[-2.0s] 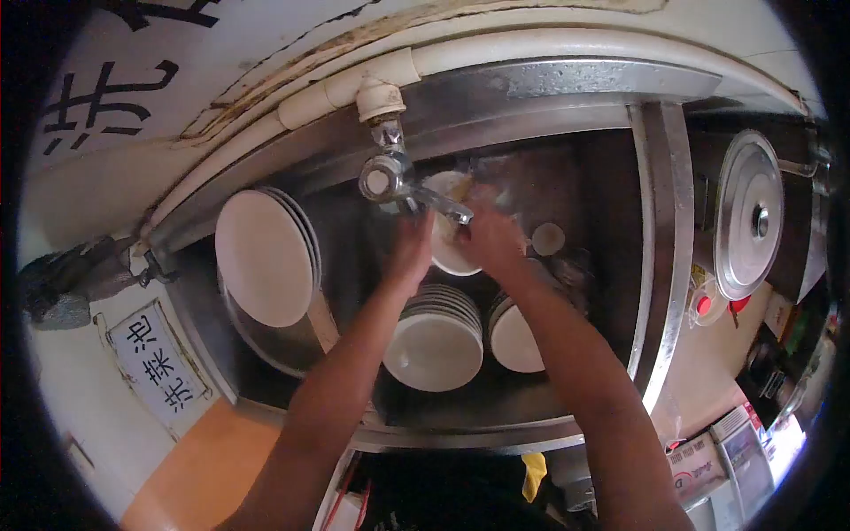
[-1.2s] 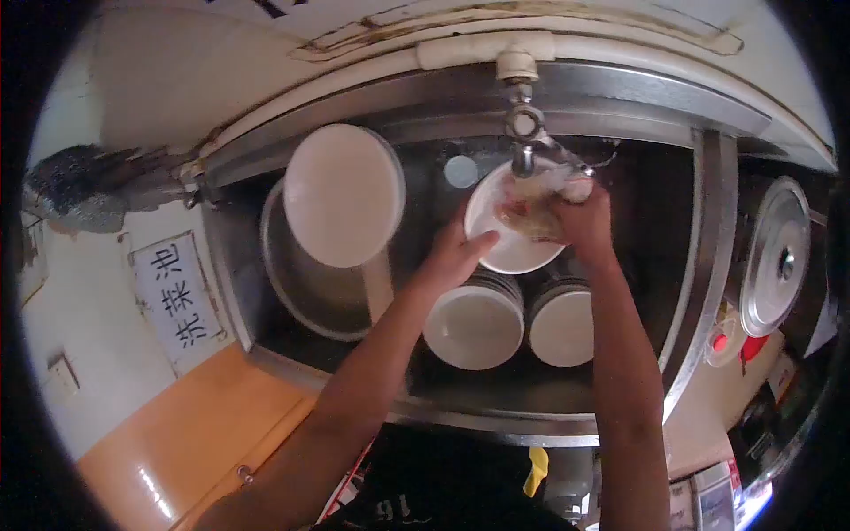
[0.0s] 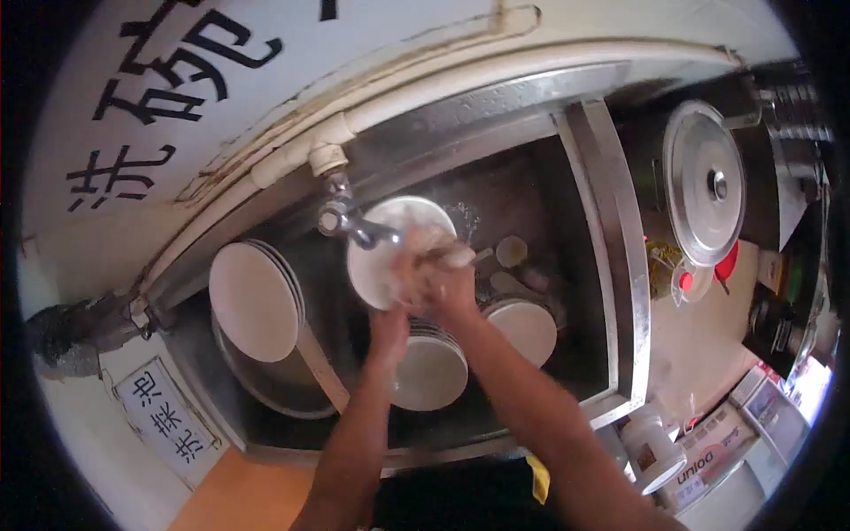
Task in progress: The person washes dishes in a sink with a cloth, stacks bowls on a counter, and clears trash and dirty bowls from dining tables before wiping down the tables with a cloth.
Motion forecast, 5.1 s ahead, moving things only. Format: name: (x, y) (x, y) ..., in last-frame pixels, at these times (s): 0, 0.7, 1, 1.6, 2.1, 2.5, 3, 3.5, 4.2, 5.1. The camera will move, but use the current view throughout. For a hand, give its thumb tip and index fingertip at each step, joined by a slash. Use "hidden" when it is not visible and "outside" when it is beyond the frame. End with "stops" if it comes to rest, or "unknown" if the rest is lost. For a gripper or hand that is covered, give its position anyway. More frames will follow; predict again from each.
beige dishcloth: (428, 252) (430, 245) (454, 244) (464, 235) (477, 244) (470, 233) (454, 262) (401, 233) (529, 272) (537, 269)
white bowl with dark motif: (398, 252) (390, 259) (398, 262) (409, 259) (416, 255) (427, 261) (332, 362) (247, 305) stops
white bowl with red marking: (521, 335) (521, 335) (521, 335) (521, 335) (521, 335) (521, 335) (521, 335) (521, 335) (515, 336) (428, 229)
chrome faucet handle: (361, 228) (361, 228) (361, 228) (361, 228) (361, 228) (361, 228) (361, 228) (385, 213) (358, 226) (358, 226)
left hand: (397, 291)/(385, 266) (385, 303)/(377, 281) (376, 265)/(371, 254) (398, 247)/(402, 234) (408, 240)/(401, 229) (412, 278)/(388, 255) (306, 402)/(276, 373) (218, 330)/(210, 321) (494, 321)/(488, 292) (398, 233)/(390, 233)
right hand: (433, 250)/(431, 245) (428, 261)/(430, 251) (434, 271)/(442, 247) (455, 246)/(447, 238) (481, 235)/(465, 238) (454, 251)/(453, 241) (447, 290)/(455, 248) (399, 241)/(399, 223) (536, 252)/(538, 262) (538, 273)/(550, 263)

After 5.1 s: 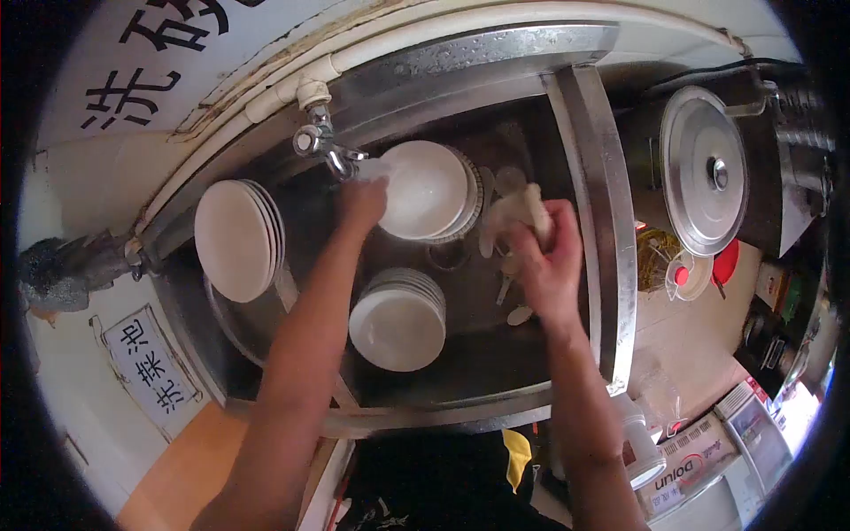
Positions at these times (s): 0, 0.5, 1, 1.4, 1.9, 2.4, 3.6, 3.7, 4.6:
beige dishcloth: (514, 219) (382, 207) (392, 219) (404, 185) (423, 215) (430, 199) (439, 221) (415, 210) (450, 195)
white bowl with red marking: (420, 190) (369, 216) (352, 217) (397, 232) (380, 214) (375, 208) (381, 191) (366, 198) (405, 214)
left hand: (387, 187)/(380, 188) (335, 212)/(326, 204) (333, 233)/(347, 222) (370, 257)/(365, 230) (387, 257)/(376, 235) (374, 246)/(361, 226) (378, 173)/(389, 175) (330, 226)/(346, 223) (391, 184)/(386, 184)
right hand: (515, 223)/(527, 215) (362, 237)/(368, 224) (394, 284)/(393, 263) (412, 199)/(421, 179) (412, 208)/(430, 192) (404, 219)/(417, 212) (409, 252)/(422, 229) (408, 228)/(419, 210) (463, 178)/(435, 185)

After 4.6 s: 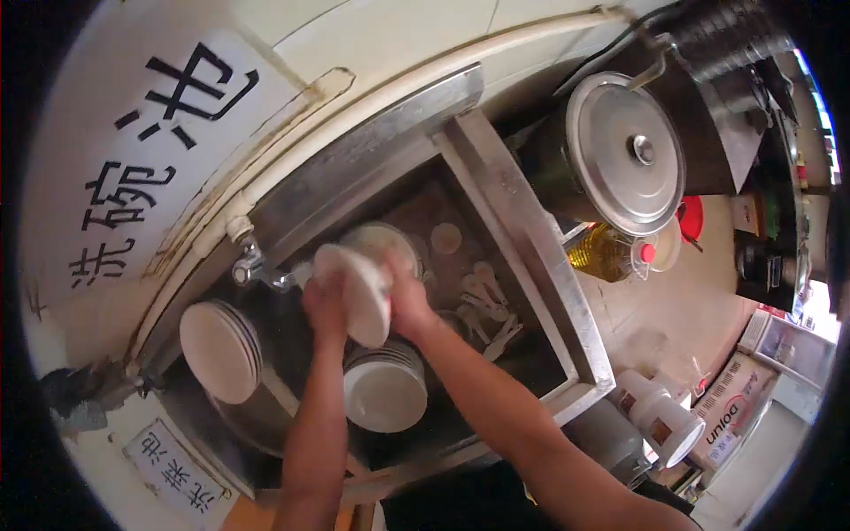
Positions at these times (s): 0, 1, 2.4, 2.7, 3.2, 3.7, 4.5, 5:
beige dishcloth: (385, 269) (351, 300) (368, 233) (353, 251) (352, 260) (326, 280) (365, 290) (377, 275)
white bowl with red marking: (356, 295) (210, 395) (212, 355) stops
white bowl with small center mark: (385, 252) (385, 252) (377, 275) (369, 268) (361, 285) (334, 302) (348, 294) (341, 293)
left hand: (334, 273)/(332, 273) (200, 426)/(182, 417) (351, 289)/(324, 268) (343, 282)/(323, 263) (326, 293)/(322, 282) (296, 315)/(307, 310) (356, 334)/(338, 316) (355, 329)/(332, 305)
right hand: (390, 252)/(371, 264) (351, 295)/(354, 281) (352, 260)/(355, 244) (347, 260)/(340, 255) (344, 288)/(342, 274) (334, 335)/(332, 327) (368, 287)/(372, 267) (369, 285)/(377, 269)

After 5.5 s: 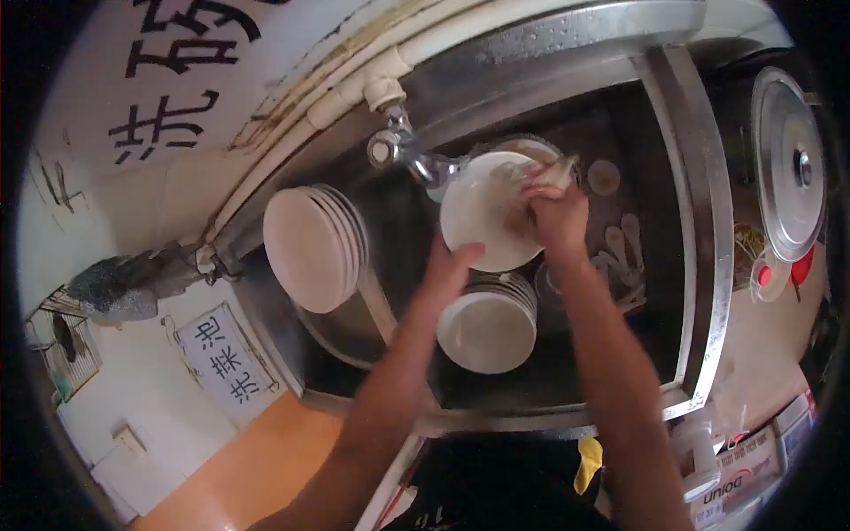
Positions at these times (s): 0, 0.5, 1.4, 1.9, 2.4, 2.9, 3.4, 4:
beige dishcloth: (538, 186) (539, 196) (545, 191) (549, 236) (547, 180) (566, 216) (584, 236) (465, 190)
white bowl with small center mark: (495, 211) (496, 219) (495, 215) (465, 200) (491, 233) (470, 228) (520, 233) (267, 274)
left hand: (483, 248)/(474, 221) (470, 252)/(467, 227) (468, 241)/(459, 212) (459, 197)/(448, 181) (484, 204)/(500, 188) (475, 200)/(474, 192) (481, 248)/(462, 224) (254, 299)/(250, 284)
right hand: (526, 200)/(537, 184) (530, 215)/(531, 189) (526, 205)/(524, 191) (499, 256)/(502, 220) (530, 178)/(524, 163) (540, 212)/(542, 199) (576, 218)/(570, 212) (466, 195)/(473, 145)

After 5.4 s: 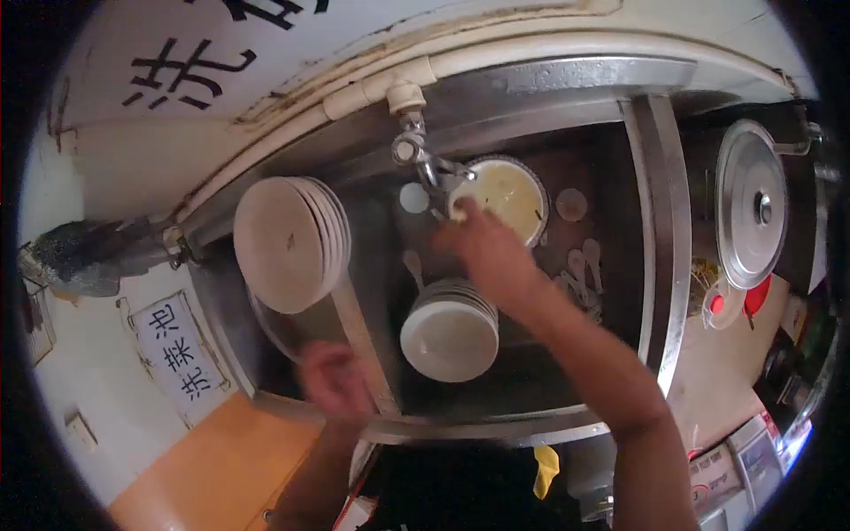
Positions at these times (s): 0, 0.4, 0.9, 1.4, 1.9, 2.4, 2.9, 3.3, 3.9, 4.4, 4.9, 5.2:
beige dishcloth: (454, 223) (536, 201) (513, 225) (495, 198) (448, 226) (477, 208) (484, 218) (497, 210) (502, 203) (505, 214) (466, 217) (489, 215)
white bowl with red flower pattern: (498, 203) (496, 209) (495, 205) (501, 208) (444, 214) (458, 218) (462, 212) (469, 234) (465, 231) (469, 220) (444, 219) (472, 211)
left hand: (356, 356)/(336, 334) (460, 211)/(438, 191) (458, 213)/(451, 192) (469, 209)/(455, 194) (404, 221)/(409, 216) (434, 254)/(429, 228) (454, 239)/(437, 216) (448, 258)/(445, 220) (448, 276)/(455, 248) (433, 218)/(436, 214) (415, 231)/(406, 217) (460, 248)/(445, 215)
right hand: (467, 251)/(448, 230) (552, 240)/(557, 226) (512, 237)/(520, 230) (473, 214)/(472, 201) (468, 288)/(458, 267) (495, 211)/(509, 181) (482, 221)/(500, 209) (491, 236)/(503, 215) (497, 218)/(520, 199) (446, 214)/(455, 190) (483, 223)/(499, 190) (491, 234)/(509, 205)

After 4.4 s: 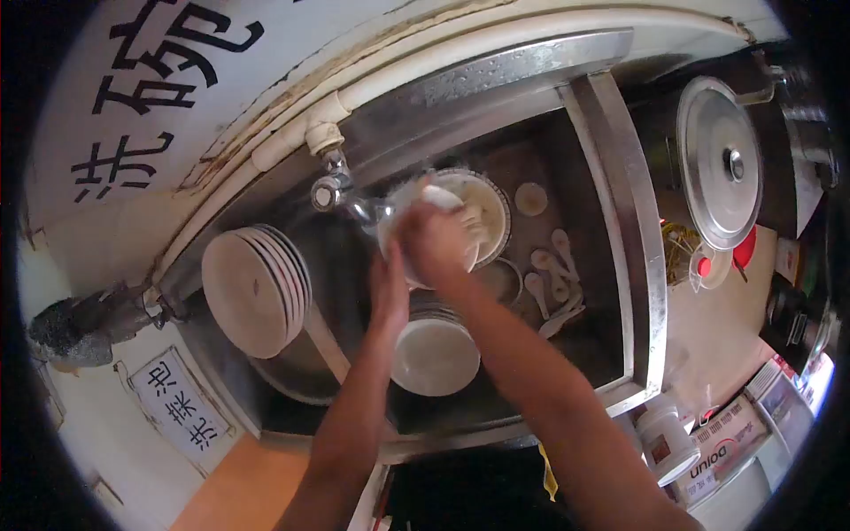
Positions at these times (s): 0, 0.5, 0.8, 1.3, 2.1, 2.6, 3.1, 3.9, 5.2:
beige dishcloth: (462, 223) (422, 233) (446, 227) (458, 215) (436, 300) (462, 210) (462, 250) (485, 204) (417, 220)
white bowl with red flower pattern: (425, 236) (399, 240) (427, 227) (419, 234) (424, 240) (419, 268) (413, 241) (425, 224) (240, 302)
chrome faucet handle: (352, 203) (352, 203) (352, 203) (352, 203) (352, 203) (352, 203) (352, 203) (352, 203) (396, 186)
left hand: (388, 241)/(394, 235) (373, 257)/(365, 243) (421, 265)/(402, 235) (417, 270)/(401, 245) (411, 230)/(408, 220) (410, 237)/(425, 224) (422, 216)/(415, 194) (404, 249)/(384, 214) (206, 326)/(198, 310)
right hand: (403, 233)/(408, 208) (440, 236)/(451, 201) (451, 245)/(466, 212) (461, 226)/(478, 205) (444, 278)/(455, 236) (440, 206)/(428, 198) (469, 244)/(455, 228) (467, 214)/(484, 198) (410, 216)/(418, 203)

